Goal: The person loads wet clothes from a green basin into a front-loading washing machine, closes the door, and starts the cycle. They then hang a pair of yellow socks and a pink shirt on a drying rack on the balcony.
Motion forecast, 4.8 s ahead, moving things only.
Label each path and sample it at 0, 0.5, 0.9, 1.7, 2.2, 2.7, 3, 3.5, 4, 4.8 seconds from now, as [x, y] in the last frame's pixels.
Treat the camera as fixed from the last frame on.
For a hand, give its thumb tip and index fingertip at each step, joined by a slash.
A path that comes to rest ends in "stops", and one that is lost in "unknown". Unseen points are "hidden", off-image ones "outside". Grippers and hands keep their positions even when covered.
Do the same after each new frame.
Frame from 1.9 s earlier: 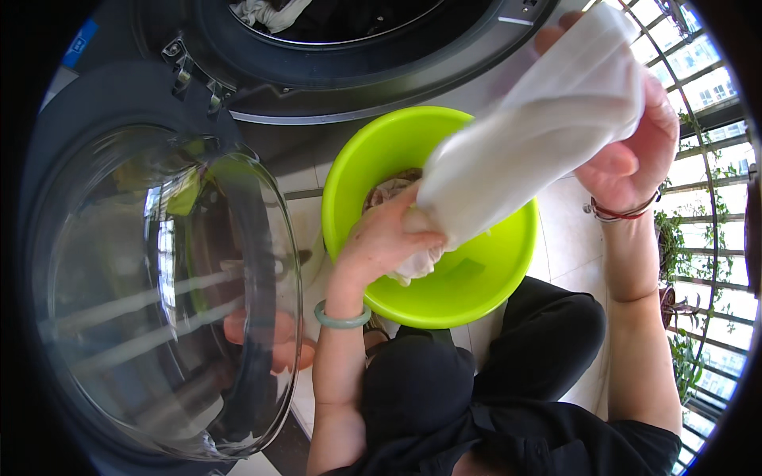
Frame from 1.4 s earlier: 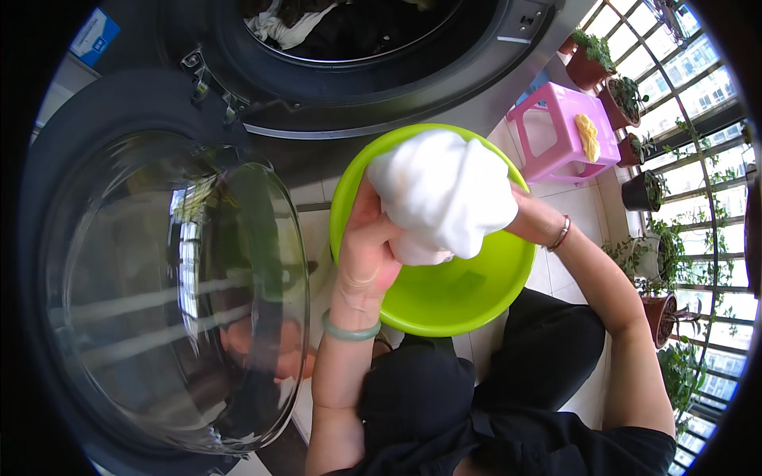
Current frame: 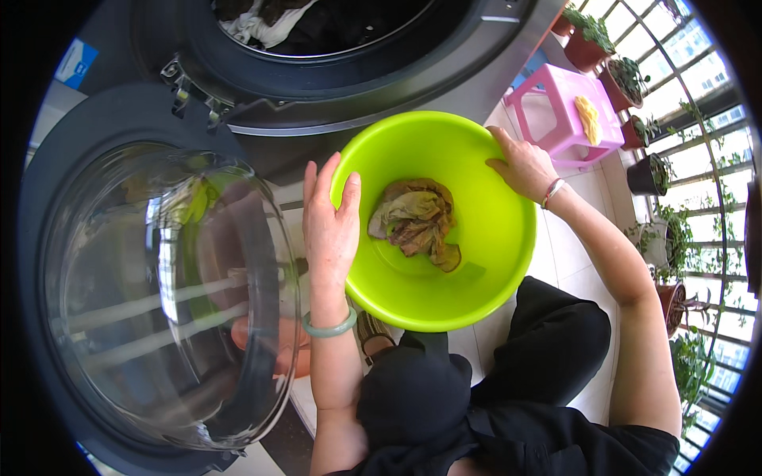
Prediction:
lime green plastic bucket: [433, 220] [559, 238] [587, 237] [601, 240] stops
round washing machine door: [155, 292] [155, 292] [155, 292] [155, 292] [153, 302] [229, 281] [255, 171] [363, 22] [337, 2] [323, 14]
left hand: [354, 174]/[337, 155] [497, 206]/[491, 183] [382, 230]/[386, 211] [304, 330]/[288, 326] [300, 332]/[287, 333] [386, 329]/[386, 321] [414, 267]/[409, 257] [517, 141]/[510, 130] [516, 46]/[517, 48] [503, 32]/[506, 30]
right hand: [492, 160]/[493, 131] [603, 192]/[603, 164] [628, 191]/[628, 170] [300, 285]/[276, 245] [340, 299]/[324, 274] [534, 199]/[494, 204] [623, 125]/[552, 131] [584, 69]/[568, 69] [522, 28]/[531, 42] [510, 16]/[522, 27]

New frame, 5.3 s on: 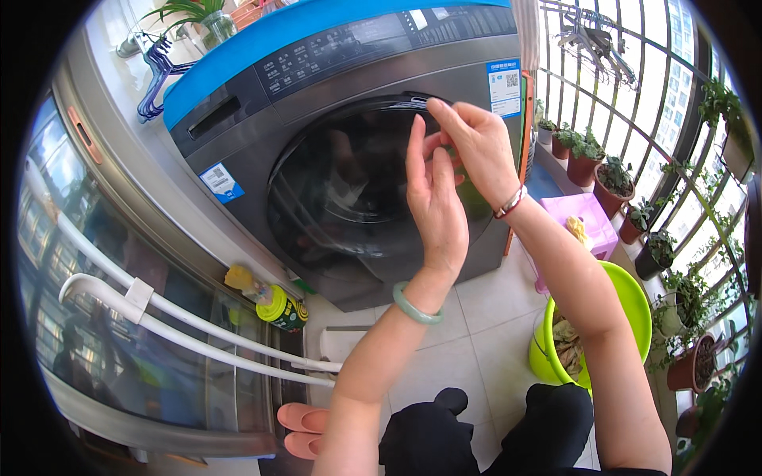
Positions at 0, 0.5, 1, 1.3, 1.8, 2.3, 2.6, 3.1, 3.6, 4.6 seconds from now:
left hand: [439, 152]/[422, 122] [409, 101]/[395, 80] [401, 96]/[390, 75] [402, 100]/[390, 75] [409, 121]/[388, 88] [409, 119]/[386, 85] [402, 120]/[380, 87] [401, 135]/[377, 103] [393, 127]/[366, 101] [386, 127]/[353, 93]
right hand: [433, 105]/[438, 139] [389, 52]/[407, 86] [382, 46]/[403, 81] [382, 47]/[402, 81] [381, 46]/[403, 78] [379, 46]/[398, 78] [379, 48]/[390, 80] [380, 69]/[381, 75] [381, 105]/[361, 59] [374, 112]/[351, 56]

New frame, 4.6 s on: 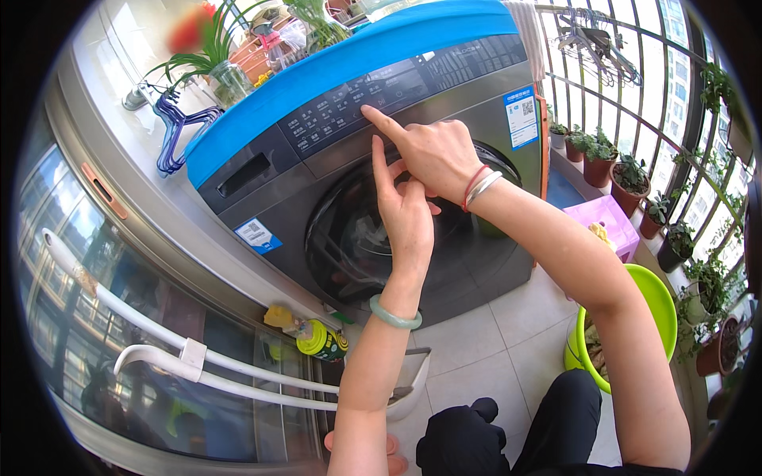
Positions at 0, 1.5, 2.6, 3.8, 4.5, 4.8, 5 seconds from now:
left hand: [418, 174]/[380, 140] [423, 179]/[382, 147] [397, 168]/[359, 133] [420, 178]/[381, 136] [432, 164]/[391, 122] [426, 165]/[391, 126] [432, 166]/[397, 128]
right hand: [403, 157]/[373, 104] [414, 157]/[382, 110] [342, 31]/[342, 30] [430, 126]/[401, 90] [414, 149]/[388, 100] [414, 145]/[388, 101] [425, 137]/[401, 99]

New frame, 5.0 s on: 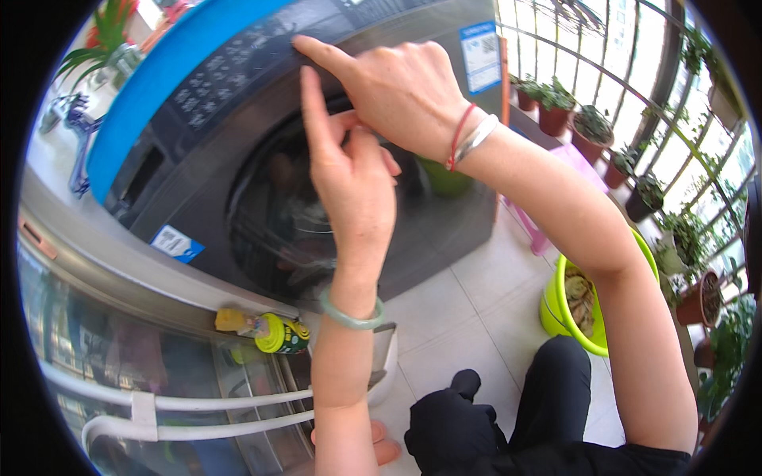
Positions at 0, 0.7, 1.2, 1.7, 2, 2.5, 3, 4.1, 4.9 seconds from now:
yellow sock: hidden [568, 192] [563, 181] [559, 196] [537, 240] [577, 337] [638, 332] [683, 101] hidden
yellow sock: hidden [565, 188] [559, 178] [554, 207] [534, 243] [580, 343] hidden [669, 97] hidden
left hand: [367, 120]/[316, 77] [559, 202]/[552, 177] [556, 199]/[547, 181] [541, 188]/[561, 195] [556, 226]/[562, 231] [613, 322]/[598, 333] [657, 314]/[642, 325] outside/[624, 28] unknown
right hand: [354, 83]/[319, 38] [568, 193]/[575, 188] [567, 192]/[567, 186] [566, 189]/[562, 183] [576, 227]/[560, 199] [587, 274]/[571, 293] [648, 230]/[663, 261] unknown

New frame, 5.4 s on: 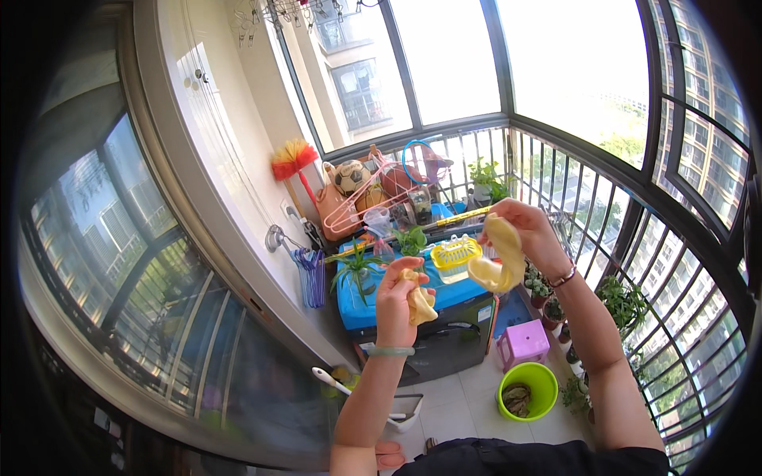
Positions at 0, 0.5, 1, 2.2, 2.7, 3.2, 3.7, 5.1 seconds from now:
yellow sock: [500, 256] [476, 301] [434, 225] [454, 233] [464, 258] [461, 249] [462, 218] [395, 157]
yellow sock: [418, 302] [421, 293] [406, 265] [386, 268] [428, 279] [432, 279] [425, 269] [346, 138]
left hand: [413, 275]/[415, 259] [450, 241]/[445, 235] [429, 204]/[423, 210] [380, 210]/[377, 224] [450, 229]/[453, 229] [450, 226]/[451, 219] [435, 213]/[435, 212] [373, 128]/[366, 133]
right hand: [483, 231]/[483, 226] [477, 231]/[472, 224] [450, 247]/[448, 231] [491, 230]/[491, 224] [469, 208]/[460, 188] [471, 208]/[468, 223] [484, 192]/[478, 186] [411, 104]/[407, 111]

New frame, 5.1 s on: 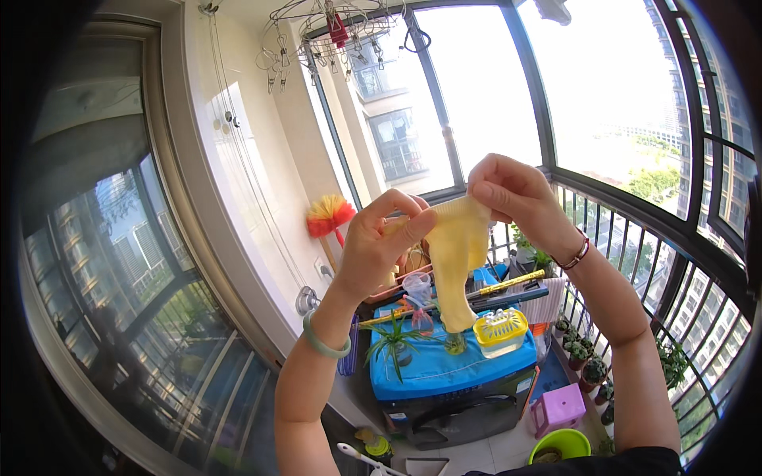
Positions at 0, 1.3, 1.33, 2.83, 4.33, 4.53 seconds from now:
yellow sock: [455, 256] [386, 167] [393, 169] [358, 115] [378, 112] [372, 107]
yellow sock: [394, 226] [320, 144] [319, 146] [310, 80] [329, 77] [330, 76]
left hand: [429, 216]/[418, 221] [345, 94]/[343, 106] [346, 93]/[344, 104] [332, 32]/[331, 39] [352, 28]/[353, 34] [353, 28]/[353, 33]
right hand: [478, 188]/[470, 195] [380, 89]/[379, 99] [378, 90]/[377, 99] [329, 4]/[330, 20] [351, 22]/[344, 27] [353, 16]/[345, 24]

